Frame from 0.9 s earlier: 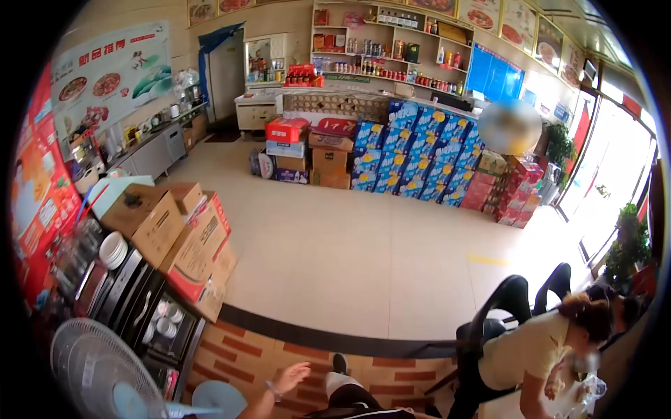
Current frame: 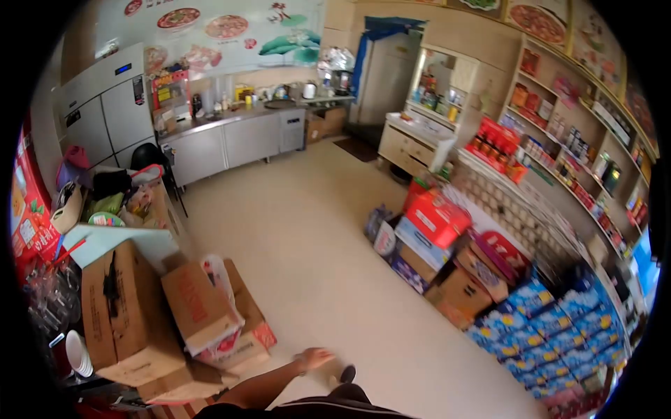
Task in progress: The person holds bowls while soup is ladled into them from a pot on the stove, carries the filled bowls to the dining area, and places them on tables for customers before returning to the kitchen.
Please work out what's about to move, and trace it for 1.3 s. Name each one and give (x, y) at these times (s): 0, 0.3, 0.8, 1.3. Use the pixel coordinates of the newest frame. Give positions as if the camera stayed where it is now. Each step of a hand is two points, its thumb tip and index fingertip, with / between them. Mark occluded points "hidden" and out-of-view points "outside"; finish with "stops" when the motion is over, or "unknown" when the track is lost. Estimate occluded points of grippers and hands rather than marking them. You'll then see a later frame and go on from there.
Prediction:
left hand: (329, 359)/(325, 358) (428, 226)/(445, 226) (402, 109)/(409, 108) (353, 102)/(356, 102)
right hand: (400, 414)/(398, 415) (416, 312)/(416, 315) (366, 207)/(365, 210) (374, 154)/(373, 157)

